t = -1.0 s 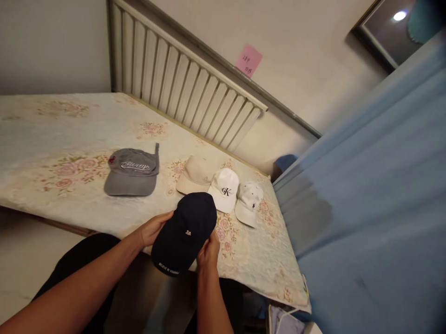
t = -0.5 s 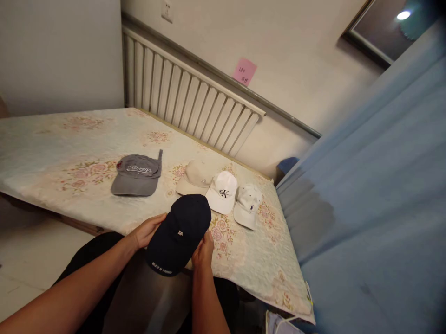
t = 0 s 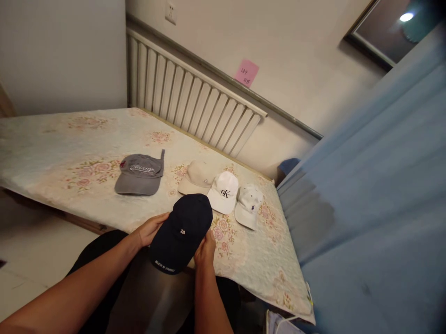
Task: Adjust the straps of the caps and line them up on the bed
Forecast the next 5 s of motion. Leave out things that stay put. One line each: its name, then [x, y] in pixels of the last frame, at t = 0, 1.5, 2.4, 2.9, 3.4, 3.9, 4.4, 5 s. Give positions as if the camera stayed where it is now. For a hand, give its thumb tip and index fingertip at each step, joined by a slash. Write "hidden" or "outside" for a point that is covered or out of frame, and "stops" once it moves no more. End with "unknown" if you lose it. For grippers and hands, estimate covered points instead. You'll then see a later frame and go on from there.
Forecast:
left hand: [172, 217]/[179, 217] [172, 217]/[179, 219] [172, 216]/[179, 220] [172, 217]/[178, 218] [171, 216]/[178, 214] [172, 217]/[179, 214] [173, 216]/[181, 216] [181, 215]/[191, 218]
right hand: [206, 226]/[204, 223] [205, 227]/[203, 223] [205, 226]/[203, 223] [206, 226]/[204, 222] [201, 229]/[201, 222] [201, 227]/[200, 221] [204, 229]/[200, 226] [183, 280]/[197, 253]

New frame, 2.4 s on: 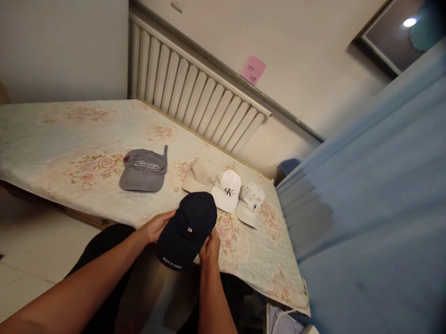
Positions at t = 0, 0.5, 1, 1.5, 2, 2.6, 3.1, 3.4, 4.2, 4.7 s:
navy baseball cap: [187, 229] [188, 229] [188, 225] [187, 225] [188, 226] [192, 231] [195, 235] [198, 235] [193, 234] [190, 236]
left hand: [179, 214]/[186, 218] [179, 214]/[185, 215] [178, 213]/[184, 212] [179, 214]/[186, 211] [181, 214]/[188, 213] [190, 213]/[200, 216] [194, 218]/[205, 218] [192, 223]/[205, 226] [199, 247]/[203, 240] [196, 244]/[199, 235]
right hand: [211, 224]/[209, 221] [212, 224]/[209, 220] [207, 226]/[207, 220] [207, 225]/[206, 219] [211, 227]/[206, 224] [193, 276]/[205, 250] [197, 278]/[204, 252] [200, 282]/[207, 249] [199, 285]/[201, 252] [200, 283]/[201, 252]

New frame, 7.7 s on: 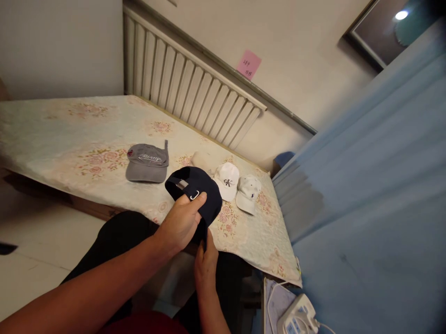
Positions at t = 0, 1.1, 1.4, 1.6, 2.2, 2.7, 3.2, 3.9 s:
navy baseball cap: [198, 195] [203, 207] [203, 213] [204, 218] [207, 230] [207, 225] [211, 216] [206, 213]
left hand: [207, 192]/[209, 181] [214, 201]/[219, 194] [219, 211]/[224, 206] [223, 217]/[227, 213] [203, 226]/[201, 219] [192, 202]/[194, 197] [195, 194]/[203, 190] [211, 203]/[218, 197]
right hand: [203, 242]/[205, 224] [211, 233]/[215, 219] [215, 236]/[227, 222] [222, 239]/[235, 220] [229, 232]/[236, 216] [231, 233]/[235, 219] [227, 236]/[233, 222] [224, 233]/[236, 219]

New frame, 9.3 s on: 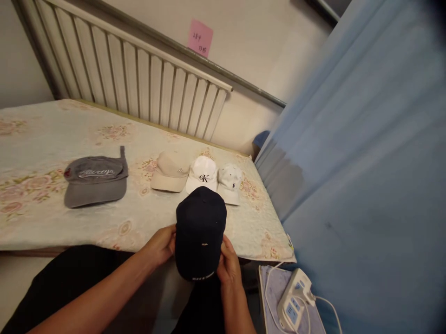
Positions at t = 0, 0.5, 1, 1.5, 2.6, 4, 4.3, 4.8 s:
navy baseball cap: [200, 232] [220, 196] [218, 199] [217, 205] [202, 213] stops
gray baseball cap with white lettering: [96, 181] [96, 181] [96, 181] [96, 181] [96, 181] [110, 209] [113, 221] [138, 248]
right hand: [220, 242]/[220, 233] [232, 213]/[230, 210] [233, 219]/[230, 216] [232, 222]/[231, 218] [202, 240]/[197, 238] [197, 242]/[192, 244] [186, 240]/[185, 243] [183, 220]/[166, 220]

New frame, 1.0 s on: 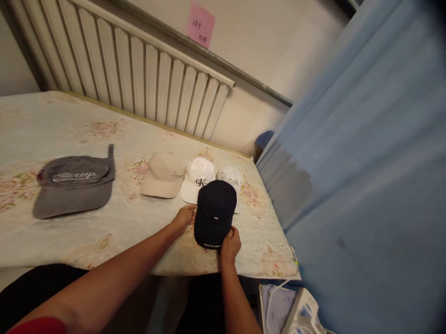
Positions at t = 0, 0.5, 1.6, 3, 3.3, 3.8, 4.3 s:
navy baseball cap: [215, 213] [213, 219] [191, 239] stops
gray baseball cap with white lettering: [75, 186] [75, 186] [75, 186] [86, 221] [87, 238] [112, 276] [135, 271]
left hand: [197, 214]/[199, 208] [172, 232]/[171, 229] [67, 224]/[64, 224] [62, 264]/[58, 260] [46, 292]/[44, 285] outside/[73, 314] outside/[93, 325]
right hand: [232, 230]/[229, 226] [231, 234]/[229, 228] [195, 258]/[189, 255] [189, 260]/[183, 262] [176, 259]/[174, 262] [169, 242]/[148, 242] [166, 257]/[164, 245]

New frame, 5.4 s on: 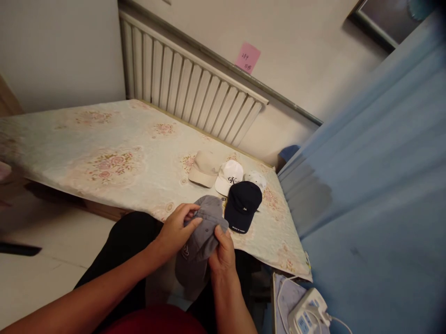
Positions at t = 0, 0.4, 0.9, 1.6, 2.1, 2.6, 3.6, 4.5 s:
gray baseball cap with white lettering: [201, 238] [199, 242] [202, 236] [199, 234] [197, 237] [196, 238] [197, 247] [198, 250]
left hand: [200, 221]/[200, 209] [201, 214]/[195, 213] [195, 210]/[190, 208] [191, 209]/[188, 208] [192, 210]/[189, 210] [193, 211]/[190, 210] [202, 222]/[198, 220] [205, 226]/[201, 223]
right hand: [217, 225]/[215, 215] [223, 220]/[217, 216] [223, 221]/[223, 215] [219, 227]/[220, 219] [211, 233]/[213, 219] [212, 231]/[215, 218] [209, 234]/[209, 224] [206, 231]/[208, 223]

